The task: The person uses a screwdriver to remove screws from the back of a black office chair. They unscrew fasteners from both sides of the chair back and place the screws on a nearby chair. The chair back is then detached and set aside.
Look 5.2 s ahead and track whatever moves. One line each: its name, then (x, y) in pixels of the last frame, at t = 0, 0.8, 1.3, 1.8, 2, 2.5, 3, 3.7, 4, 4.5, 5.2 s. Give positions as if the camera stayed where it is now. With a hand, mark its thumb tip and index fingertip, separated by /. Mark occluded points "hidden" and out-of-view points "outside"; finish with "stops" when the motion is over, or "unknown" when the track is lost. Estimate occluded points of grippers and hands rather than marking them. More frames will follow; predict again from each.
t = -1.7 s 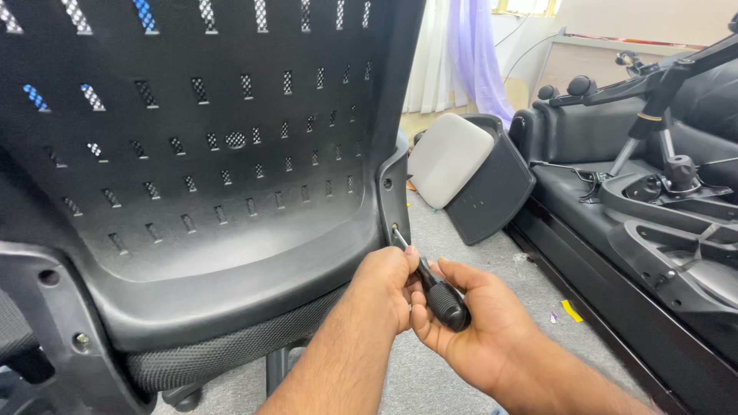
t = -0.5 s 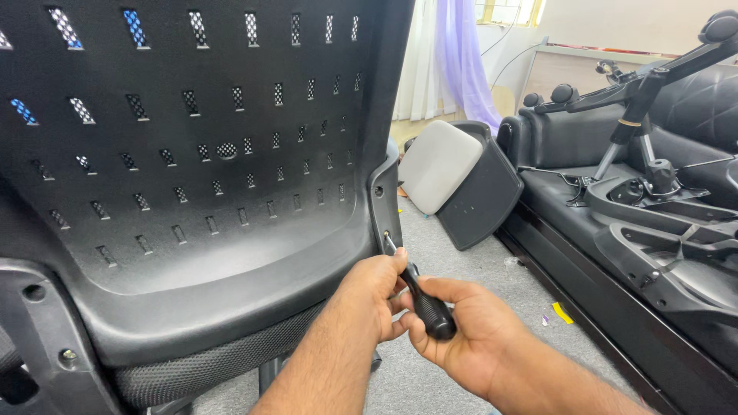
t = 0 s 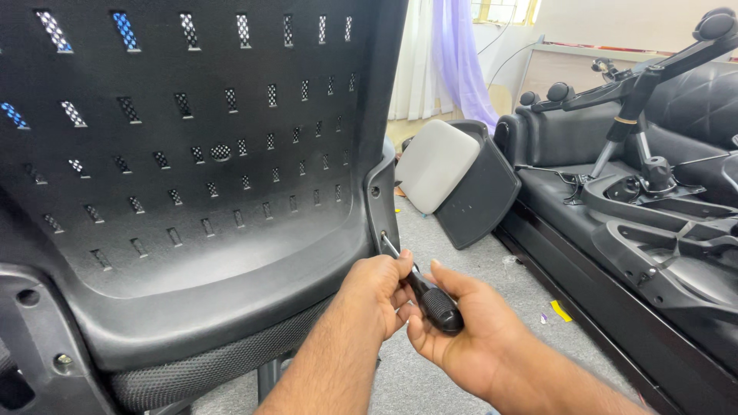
black-handled screwdriver: (422, 288) (424, 288) (423, 288) (423, 285) (426, 284) (424, 288) (427, 284) (426, 284) (423, 287) (420, 289) (410, 312)
black office chair with perforated backrest: (221, 191) (221, 191) (221, 191) (221, 191) (221, 191) (221, 191) (221, 191) (221, 191) (221, 191) (221, 190) (204, 201)
left hand: (406, 252)/(412, 268) (422, 255)/(421, 277) (402, 265)/(421, 269) (420, 250)/(423, 273) (414, 254)/(419, 271) (414, 253)/(417, 271) (406, 255)/(415, 265) (405, 258)/(415, 264) (416, 251)/(422, 272) (309, 255)/(331, 280) (277, 293)/(311, 293)
right hand: (436, 265)/(414, 280) (423, 290)/(429, 281) (438, 282)/(418, 292) (429, 274)/(424, 274) (433, 269)/(427, 279) (428, 281)/(423, 275) (441, 273)/(421, 284) (436, 275)/(418, 283) (415, 294)/(419, 276) (416, 303)/(410, 289) (410, 310)/(402, 306)

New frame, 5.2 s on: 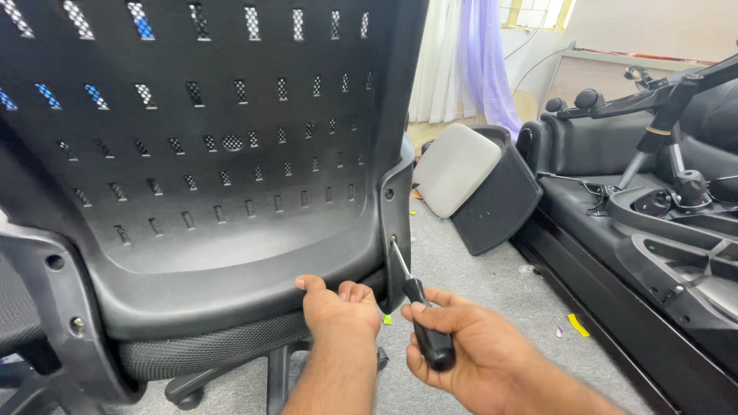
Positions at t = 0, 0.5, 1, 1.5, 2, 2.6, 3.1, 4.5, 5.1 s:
black-handled screwdriver: (420, 304) (403, 340) (376, 357) (385, 345) (442, 319) (429, 329) (422, 327) stops
left hand: (295, 276)/(327, 279) (281, 298)/(317, 317) (313, 332)/(330, 375) (390, 332)/(389, 369) (450, 305)/(449, 308) (421, 289)/(427, 301) (416, 276)/(428, 302) (412, 276)/(427, 284) (407, 276)/(427, 286)
right hand: (420, 302)/(413, 298) (406, 321)/(387, 343) (395, 333)/(375, 346) (393, 304)/(385, 320) (413, 262)/(406, 267) (406, 267)/(411, 277) stops

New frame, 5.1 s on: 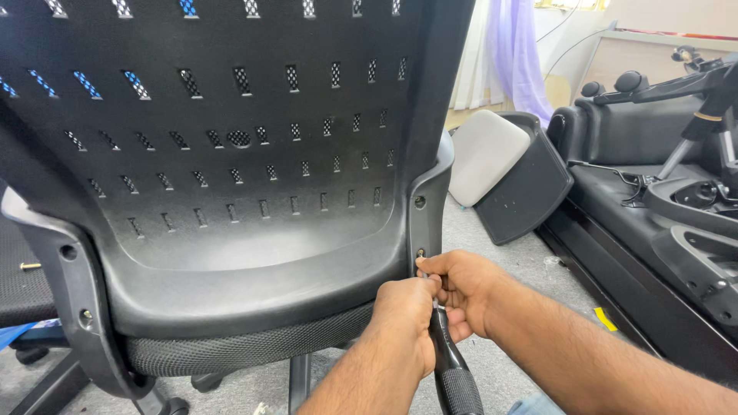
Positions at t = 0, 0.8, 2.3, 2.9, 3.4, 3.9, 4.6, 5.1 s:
black-handled screwdriver: (441, 330) (443, 327) (437, 327) (439, 335) (438, 344) (435, 346) (143, 286) (66, 353)
black office chair with perforated backrest: (246, 183) (246, 183) (246, 183) (246, 183) (246, 183) (246, 183) (293, 185) (277, 185)
small brass screw: (421, 254) (422, 256) (415, 258) (416, 256) (414, 261) (414, 259) (399, 234) (356, 255)
left hand: (426, 280)/(448, 291) (430, 271)/(449, 286) (422, 280)/(438, 289) (415, 283)/(445, 290) (418, 290)/(440, 297) (414, 300)/(441, 306) (199, 268)/(90, 266) (136, 291)/(102, 312)
right hand: (423, 263)/(427, 277) (424, 263)/(431, 274) (421, 261)/(428, 280) (416, 261)/(430, 275) (414, 270)/(430, 285) (414, 261)/(426, 269) (404, 239)/(407, 243) (369, 258)/(373, 257)

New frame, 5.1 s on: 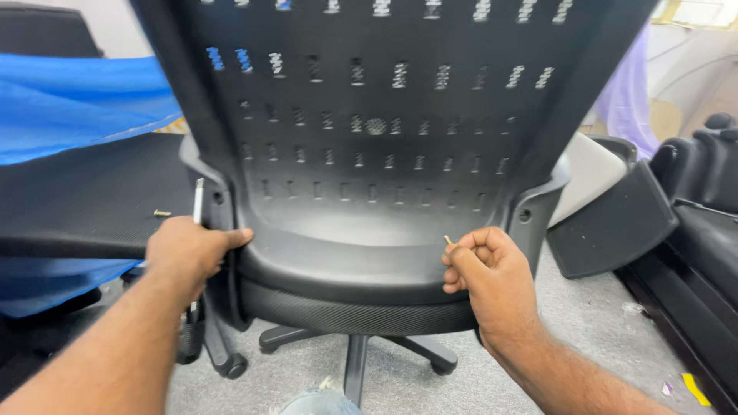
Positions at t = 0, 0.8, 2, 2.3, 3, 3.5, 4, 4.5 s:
black-handled screwdriver: (193, 277) (193, 311) (102, 279) (101, 267) (119, 282) (215, 299) (383, 308) (441, 303)
black office chair with perforated backrest: (374, 169) (386, 168) (390, 167) (390, 167) (390, 167) (390, 167) (384, 175) (374, 171)
small brass screw: (449, 241) (252, 242) (121, 233) (101, 231) (117, 212) stops
left hand: (247, 239)/(219, 251) (217, 242)/(207, 240) (106, 243)/(95, 243) (102, 236)/(98, 236) (99, 255)/(103, 250) (207, 237)/(228, 253) (256, 263)/(240, 241) (248, 268)/(224, 236)
right hand: (453, 249)/(456, 249) (253, 248)/(255, 246) (152, 288)/(175, 278) (187, 305)/(205, 301) (150, 313)/(175, 307) (199, 333)/(222, 321) (372, 330)/(387, 323) (434, 319)/(441, 316)

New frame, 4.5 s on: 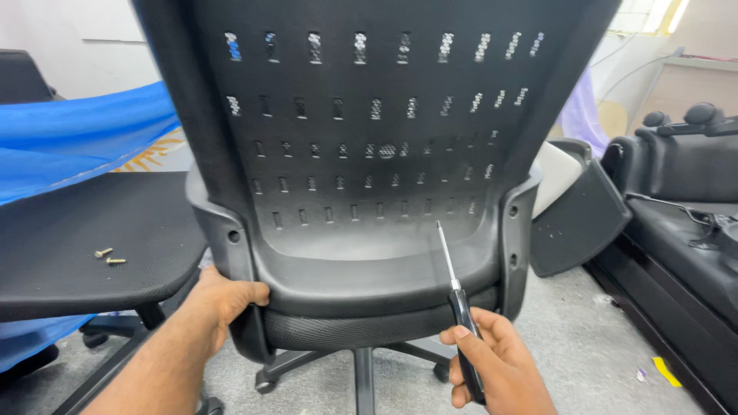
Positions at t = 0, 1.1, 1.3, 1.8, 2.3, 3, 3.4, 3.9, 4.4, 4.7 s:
black-handled screwdriver: (460, 307) (552, 282) (547, 269) (538, 253) (542, 254) (537, 247) (541, 253) stops
black office chair with perforated backrest: (382, 190) (363, 181) (363, 175) (355, 179) (361, 182) (359, 182) (361, 182) stops
left hand: (267, 295)/(235, 266) (422, 267)/(421, 287) (426, 267)/(425, 285) (412, 256)/(423, 270) (410, 269)/(425, 295) (409, 270)/(431, 289) (412, 273)/(431, 292) (411, 272)/(430, 294) stops
right hand: (458, 322)/(460, 320) (562, 292)/(548, 285) (560, 274)/(543, 273) (555, 259)/(536, 266) (550, 257)/(542, 258) (540, 292)/(539, 251) (536, 274)/(543, 253) (539, 275)/(546, 254) (542, 271)/(549, 254) (542, 276)/(543, 258)

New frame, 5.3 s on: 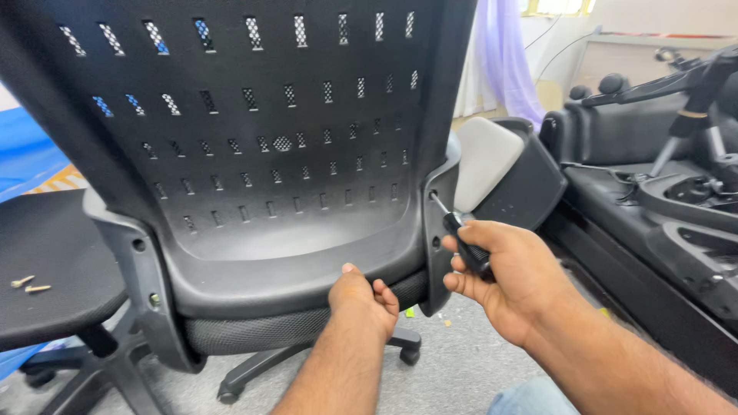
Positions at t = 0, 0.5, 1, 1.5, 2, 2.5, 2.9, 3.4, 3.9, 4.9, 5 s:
left hand: (346, 267)/(373, 280) (326, 264)/(358, 292) (325, 265)/(367, 282) (329, 262)/(371, 279) (325, 270)/(356, 292) (327, 263)/(366, 279) (326, 264)/(365, 278) (331, 268)/(370, 282) (330, 270)/(369, 283) (340, 271)/(374, 292) (343, 274)/(374, 294)
right hand: (467, 229)/(456, 233) (488, 213)/(438, 221) (448, 229)/(444, 226) (444, 240)/(448, 222) (474, 215)/(438, 219) (453, 233)/(456, 229) (442, 245)/(445, 233) (455, 228)/(449, 229) (488, 225)/(449, 236) (476, 210)/(457, 216) (458, 225)/(450, 227)

